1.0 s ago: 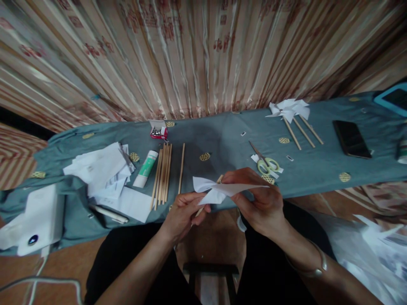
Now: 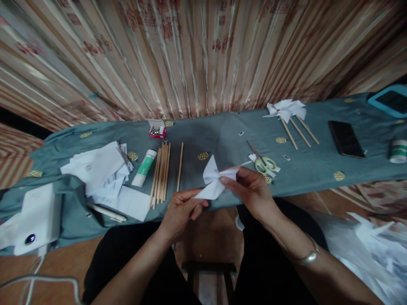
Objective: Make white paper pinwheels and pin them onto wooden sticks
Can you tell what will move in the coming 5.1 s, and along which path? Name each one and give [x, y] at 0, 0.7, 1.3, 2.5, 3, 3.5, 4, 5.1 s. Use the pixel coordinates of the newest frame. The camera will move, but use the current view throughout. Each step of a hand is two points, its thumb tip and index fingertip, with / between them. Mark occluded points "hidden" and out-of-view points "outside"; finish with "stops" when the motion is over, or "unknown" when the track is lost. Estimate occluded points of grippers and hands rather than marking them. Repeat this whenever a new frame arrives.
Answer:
white paper pinwheel: [218, 179] [214, 194] [216, 197] [218, 196] [214, 197] [216, 196] [216, 197] [218, 189]
wooden stick: [205, 198] [203, 199] [207, 203] [208, 204] [204, 200] [207, 203] [207, 203] [204, 207]
left hand: [206, 195]/[207, 206] [207, 201]/[208, 203] [210, 206]/[209, 214] [210, 208]/[209, 217] [206, 204]/[206, 210] [209, 205]/[208, 216] [209, 207]/[208, 216] [207, 206]/[210, 210]
right hand: [221, 180]/[220, 181] [225, 195]/[220, 195] [227, 195]/[216, 193] [228, 194]/[220, 195] [224, 196]/[217, 197] [227, 194]/[218, 194] [228, 195]/[219, 196] [223, 192]/[221, 193]

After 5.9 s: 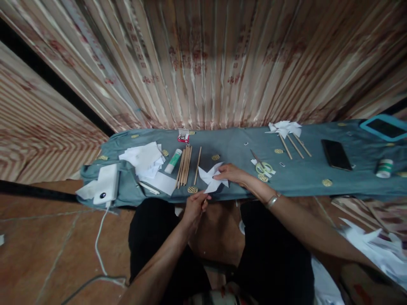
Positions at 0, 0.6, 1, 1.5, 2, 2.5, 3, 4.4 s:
white paper pinwheel: [219, 181] [214, 187] [214, 187] [214, 186] [214, 186] [214, 186] [214, 186] [204, 137]
wooden stick: [203, 197] [210, 220] [210, 220] [210, 220] [214, 219] [212, 220] [203, 219] [202, 163]
left hand: [210, 192]/[210, 195] [215, 201]/[215, 202] [214, 202]/[215, 202] [214, 202]/[216, 202] [215, 200]/[216, 205] [214, 201]/[215, 203] [210, 199]/[213, 201] [205, 147]/[206, 151]

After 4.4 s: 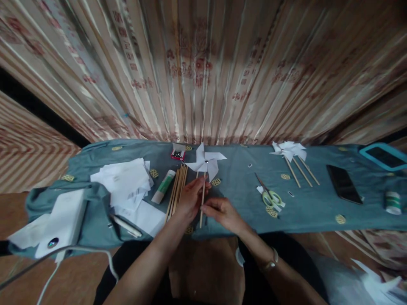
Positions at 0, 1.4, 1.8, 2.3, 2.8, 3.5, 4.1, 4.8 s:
white paper pinwheel: [206, 161] [222, 163] [226, 165] [223, 163] stops
wooden stick: [203, 197] [213, 194] stops
left hand: [208, 176]/[207, 178] [217, 190]/[213, 188] stops
right hand: [202, 205]/[203, 213] [251, 168]/[250, 169] [244, 169]/[244, 171] [234, 174]/[234, 177] [234, 173]/[233, 177] [230, 176]/[227, 182] [237, 172]/[238, 173] [227, 179]/[226, 177]

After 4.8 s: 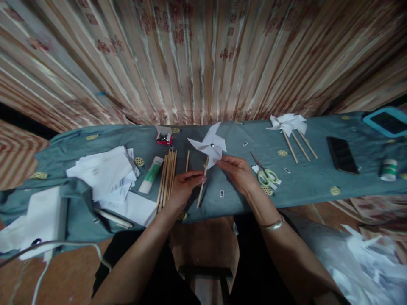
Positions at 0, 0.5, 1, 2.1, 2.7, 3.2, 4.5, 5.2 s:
right hand: [216, 163]/[216, 161] [218, 161]/[220, 169] [228, 153]/[230, 154] [216, 164]/[215, 164] [216, 164]/[215, 166] [236, 153]/[237, 154] [219, 164]/[222, 167] [213, 167]/[212, 169]

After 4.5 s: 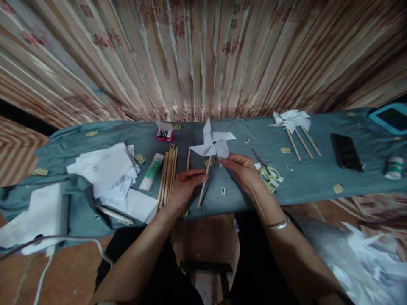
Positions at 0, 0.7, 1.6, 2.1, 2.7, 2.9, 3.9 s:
white paper pinwheel: [214, 143] [215, 144] [216, 143] [214, 138] [213, 139] [214, 139] [200, 147]
wooden stick: [205, 178] [205, 180] [205, 178] [205, 176] [205, 175] [205, 176] [193, 184]
right hand: [221, 161]/[223, 164] [214, 164]/[213, 166] [234, 151]/[235, 153] [228, 155]/[229, 158] [218, 162]/[221, 167] [215, 163]/[219, 168] [199, 175]/[203, 173]

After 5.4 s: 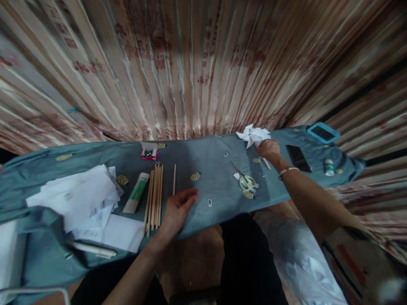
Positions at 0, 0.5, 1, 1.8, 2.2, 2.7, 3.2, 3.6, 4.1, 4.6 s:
white paper square: [87, 197] [87, 197] [87, 197] [87, 197] [87, 197] [87, 197] [87, 197] [90, 195] [123, 191] [199, 209]
left hand: [199, 197]/[198, 192] [200, 197]/[199, 194] [201, 197]/[200, 193] [195, 197]/[195, 202] [187, 201]/[186, 211] [177, 209]/[180, 211] [122, 200]/[116, 192] [111, 198]/[101, 188] [125, 198]/[129, 193] [210, 225]/[213, 222]

